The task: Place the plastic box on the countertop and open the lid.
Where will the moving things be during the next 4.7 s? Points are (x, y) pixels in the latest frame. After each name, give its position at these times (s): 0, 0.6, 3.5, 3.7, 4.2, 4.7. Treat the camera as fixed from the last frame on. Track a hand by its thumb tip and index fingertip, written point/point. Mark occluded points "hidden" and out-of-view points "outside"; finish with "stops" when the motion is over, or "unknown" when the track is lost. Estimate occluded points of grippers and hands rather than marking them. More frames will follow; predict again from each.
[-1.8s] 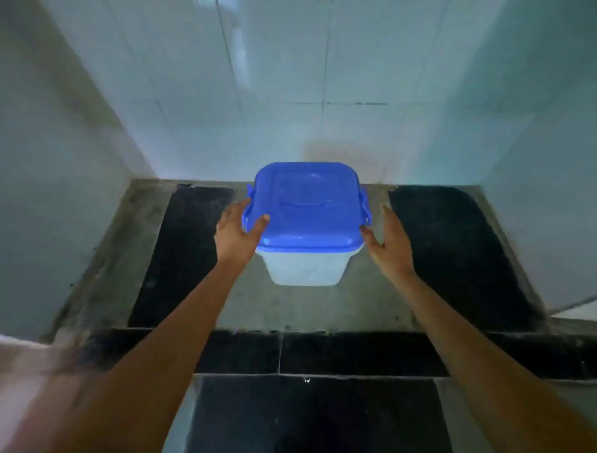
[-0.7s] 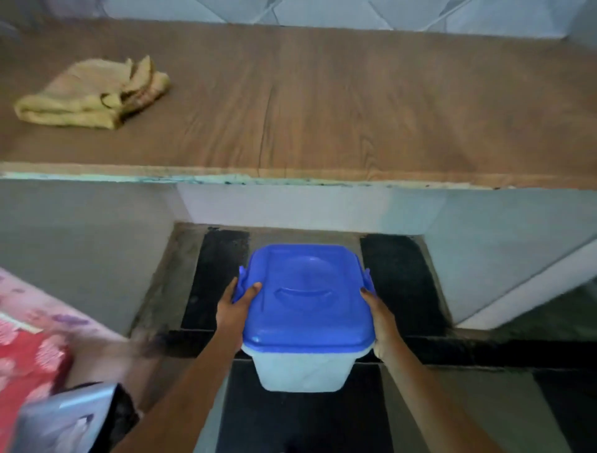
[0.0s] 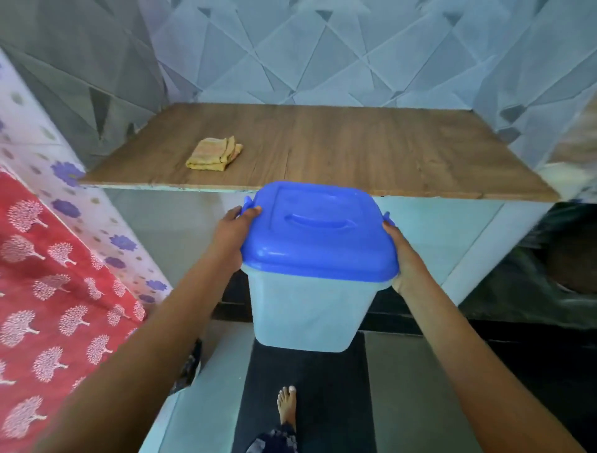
translucent plastic box: (312, 294) (333, 137) (347, 102) stops
blue plastic lid: (319, 229) (340, 65) (354, 48) (360, 20) outside (444, 106)
left hand: (261, 206)/(253, 207) (278, 56)/(280, 61) (314, 38)/(309, 56) (318, 7)/(319, 18) outside (429, 133)/(436, 136)
right hand: (378, 223)/(375, 224) (404, 56)/(401, 53) (404, 48)/(389, 56) (408, 24)/(397, 29) (509, 71)/(507, 78) (481, 147)/(491, 147)

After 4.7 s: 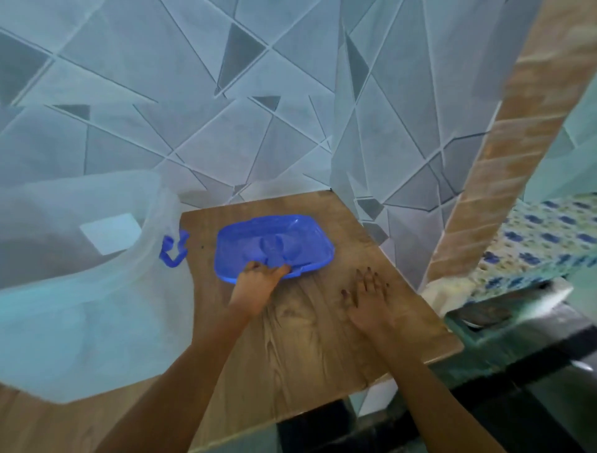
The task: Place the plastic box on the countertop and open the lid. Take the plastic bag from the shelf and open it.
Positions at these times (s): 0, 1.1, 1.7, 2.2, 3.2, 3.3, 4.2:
left hand: (268, 283)/(283, 276) (117, 91)/(90, 40) unknown
right hand: (344, 289)/(359, 269) (216, 84)/(238, 51) unknown

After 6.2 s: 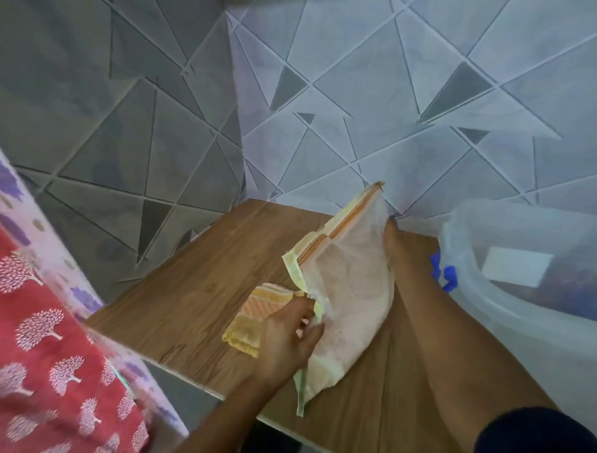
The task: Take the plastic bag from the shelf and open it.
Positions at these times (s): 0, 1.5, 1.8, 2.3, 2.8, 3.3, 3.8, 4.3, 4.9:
clear plastic zipper bag: (343, 294) (344, 283) (347, 280) (345, 273) (340, 275) (331, 291) (329, 315) (330, 319) (333, 310)
left hand: (325, 318)/(313, 320) (336, 174)/(329, 188) (369, 165)/(356, 176) (365, 181)/(362, 180) (353, 183)/(347, 183) (352, 211)/(341, 212) (332, 190)/(316, 194) (310, 228)/(311, 241) (295, 310)/(297, 288)
right hand: (392, 215)/(399, 234) (379, 192)/(371, 197) (376, 193)/(372, 196) (371, 185)/(373, 189) (348, 204)/(349, 204) (343, 229)/(343, 228) (333, 292)/(329, 297) (372, 251)/(370, 259) (380, 226)/(394, 213)

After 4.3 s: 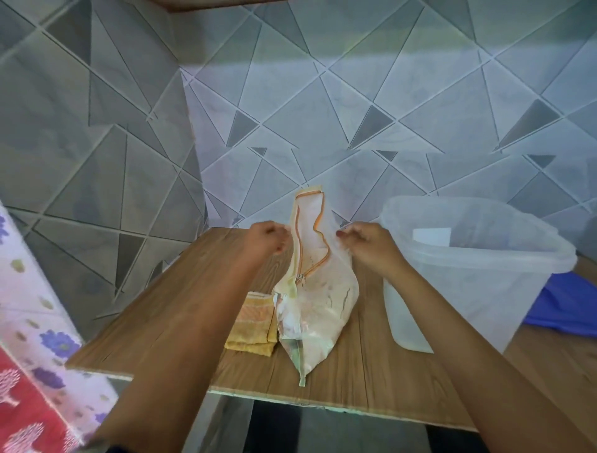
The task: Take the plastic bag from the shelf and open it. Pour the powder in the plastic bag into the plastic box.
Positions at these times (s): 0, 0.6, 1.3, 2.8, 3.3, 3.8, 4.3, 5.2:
clear plastic zipper bag: (315, 288) (316, 284) (314, 280) (306, 241) (323, 118) (351, 102) (396, 135) (415, 142)
left hand: (287, 228)/(289, 238) (288, 287)/(286, 273) (308, 243)/(294, 237) (268, 166)/(273, 174) outside outside outside outside
right hand: (337, 232)/(336, 240) (337, 219)/(345, 210) (330, 205)/(341, 206) (334, 160)/(338, 164) (423, 96)/(421, 97) (482, 132)/(485, 132) (461, 54)/(465, 57) (427, 15)/(435, 39)

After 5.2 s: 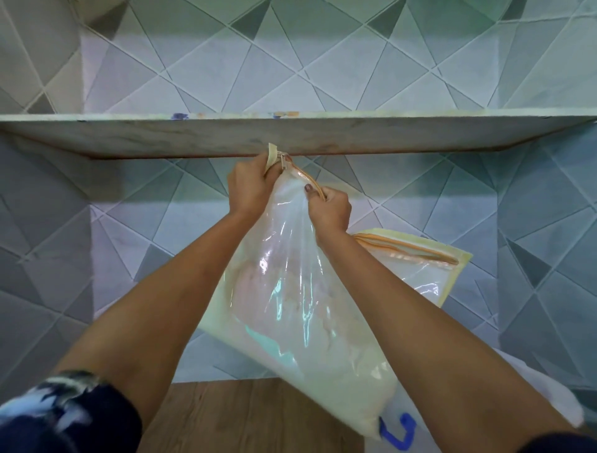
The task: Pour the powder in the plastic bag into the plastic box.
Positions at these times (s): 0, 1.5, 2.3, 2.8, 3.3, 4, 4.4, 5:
clear plastic zipper bag: (312, 299) (349, 288) (370, 298) (384, 294) (392, 297) (381, 300) (383, 302) (406, 305)
left hand: (282, 160)/(268, 167) (265, 172)/(273, 169) (316, 169)/(323, 167) (349, 166)/(359, 164) (364, 170)/(371, 170) (345, 186)/(355, 195) (349, 191)/(356, 191) (403, 190)/(413, 191)
right hand: (309, 186)/(316, 206) (410, 225)/(407, 233) (435, 258)/(430, 268) (453, 275)/(448, 282) (459, 287)/(453, 297) (455, 295)/(449, 304) (454, 297)/(447, 305) (484, 328)/(474, 314)

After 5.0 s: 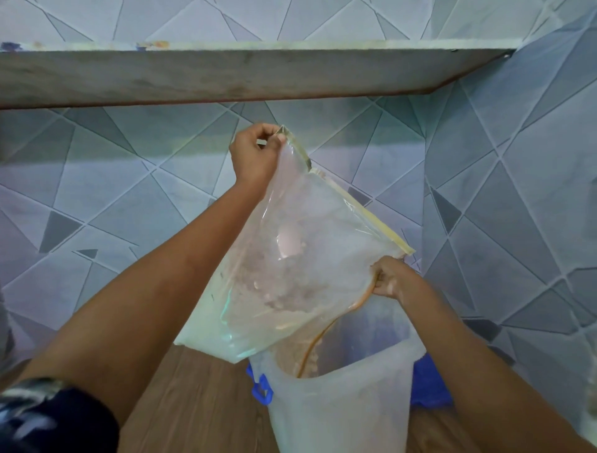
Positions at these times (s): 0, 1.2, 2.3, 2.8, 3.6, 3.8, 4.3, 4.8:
clear plastic zipper bag: (291, 259) (291, 268) (348, 261) (353, 258) (354, 257) (358, 257) (359, 253) (366, 252)
left hand: (279, 136)/(284, 136) (232, 236)/(230, 241) (283, 204)/(285, 204) (224, 309)/(231, 303) (221, 202)/(225, 198) (228, 189)/(230, 184) (236, 165)/(235, 161) (234, 182)/(238, 179)
right hand: (373, 275)/(368, 263) (331, 184)/(334, 183) (311, 164)/(311, 164) (308, 170)/(310, 166) (383, 144)/(386, 143) (403, 145)/(403, 144) (376, 154)/(381, 131) (318, 164)/(318, 165)

